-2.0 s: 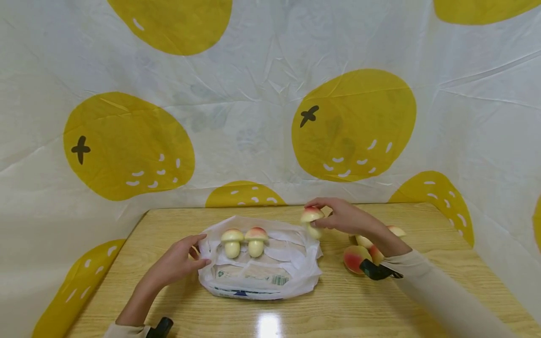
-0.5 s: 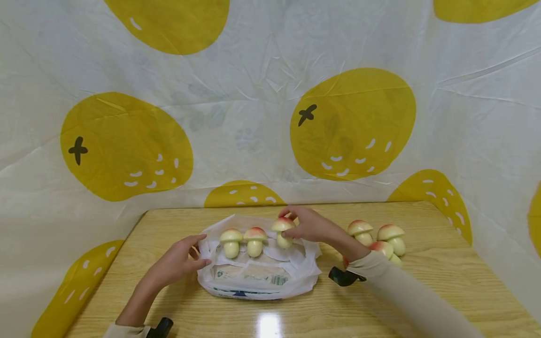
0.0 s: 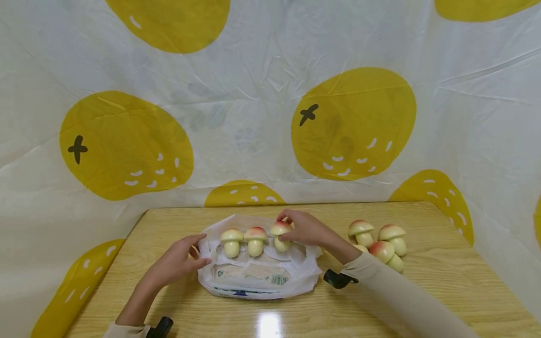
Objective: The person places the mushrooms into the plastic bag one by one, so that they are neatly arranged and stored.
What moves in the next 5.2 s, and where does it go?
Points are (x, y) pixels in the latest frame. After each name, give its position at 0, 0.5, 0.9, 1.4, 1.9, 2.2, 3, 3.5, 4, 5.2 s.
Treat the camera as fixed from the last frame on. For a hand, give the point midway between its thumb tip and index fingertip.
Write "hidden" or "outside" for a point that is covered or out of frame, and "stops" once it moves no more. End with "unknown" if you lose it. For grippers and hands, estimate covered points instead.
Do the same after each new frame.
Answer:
right hand: (284, 233) (282, 236) (283, 233) (304, 227) (323, 224) (335, 223) (362, 226) (365, 227) (366, 228) (358, 230)

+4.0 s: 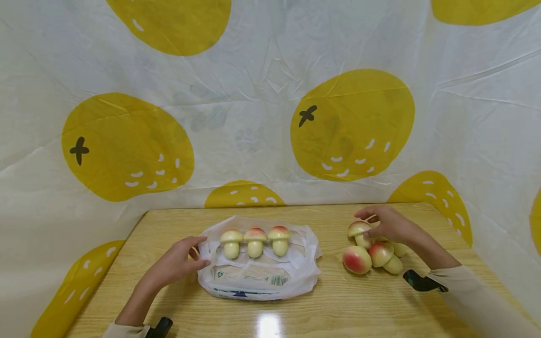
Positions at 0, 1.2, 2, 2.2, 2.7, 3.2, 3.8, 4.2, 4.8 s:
cream toy mushroom with red-tipped cap: (361, 233) (355, 233) (353, 232) (352, 231) (350, 230) (345, 226) (337, 222) (331, 219) (308, 222)
right hand: (364, 228) (357, 231) (354, 229) (353, 229) (351, 226) (347, 222) (340, 217) (333, 214) (311, 219)

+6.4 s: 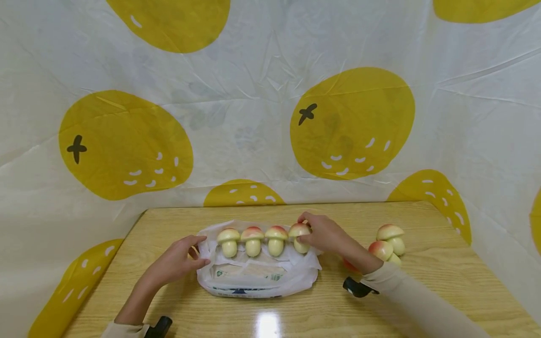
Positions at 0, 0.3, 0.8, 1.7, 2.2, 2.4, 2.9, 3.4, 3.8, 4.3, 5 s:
right hand: (305, 234) (305, 235) (307, 234) (326, 226) (346, 223) (355, 223) (371, 225) (382, 227) (390, 231) (395, 232) (393, 234)

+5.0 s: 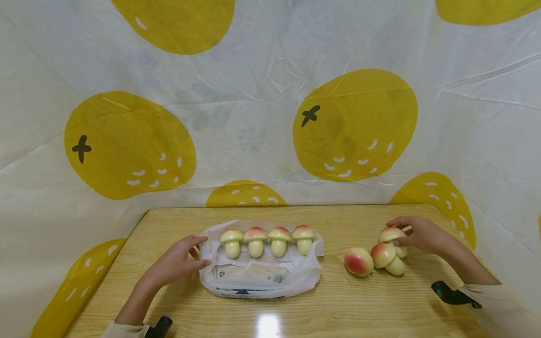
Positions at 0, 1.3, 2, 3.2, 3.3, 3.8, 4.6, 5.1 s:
cream toy mushroom with red-tipped cap: (394, 239) (394, 239) (395, 238) (390, 225) (389, 224) (379, 219) (353, 214) (339, 215)
right hand: (396, 237) (397, 236) (397, 234) (393, 217) (392, 216) (383, 212) (357, 209) (343, 211)

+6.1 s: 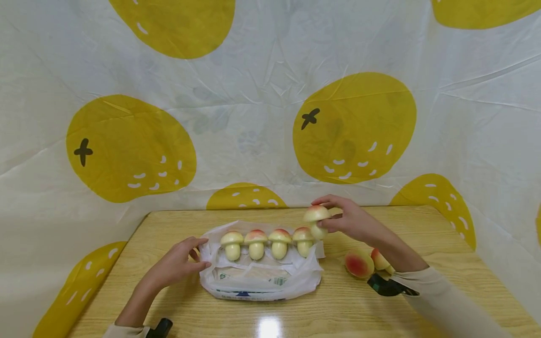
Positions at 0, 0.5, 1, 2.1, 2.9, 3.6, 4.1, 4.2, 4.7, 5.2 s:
cream toy mushroom with red-tipped cap: (317, 221) (306, 222) (292, 228) (268, 239) (254, 246) (243, 257) (236, 266) (235, 267) stops
right hand: (320, 217) (308, 218) (294, 224) (269, 236) (256, 242) (245, 254) (238, 264) stops

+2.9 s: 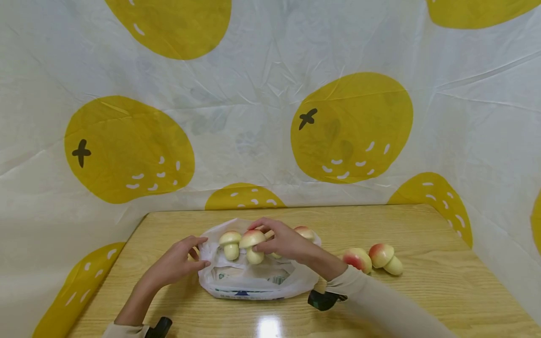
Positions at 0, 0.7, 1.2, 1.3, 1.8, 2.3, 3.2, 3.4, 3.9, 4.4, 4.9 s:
cream toy mushroom with red-tipped cap: (253, 246) (241, 257) (235, 266) (233, 267) stops
right hand: (254, 242) (244, 253) (237, 264) (236, 266) (233, 266) (234, 267) (259, 253) (271, 247) (300, 240) (326, 240) (343, 246)

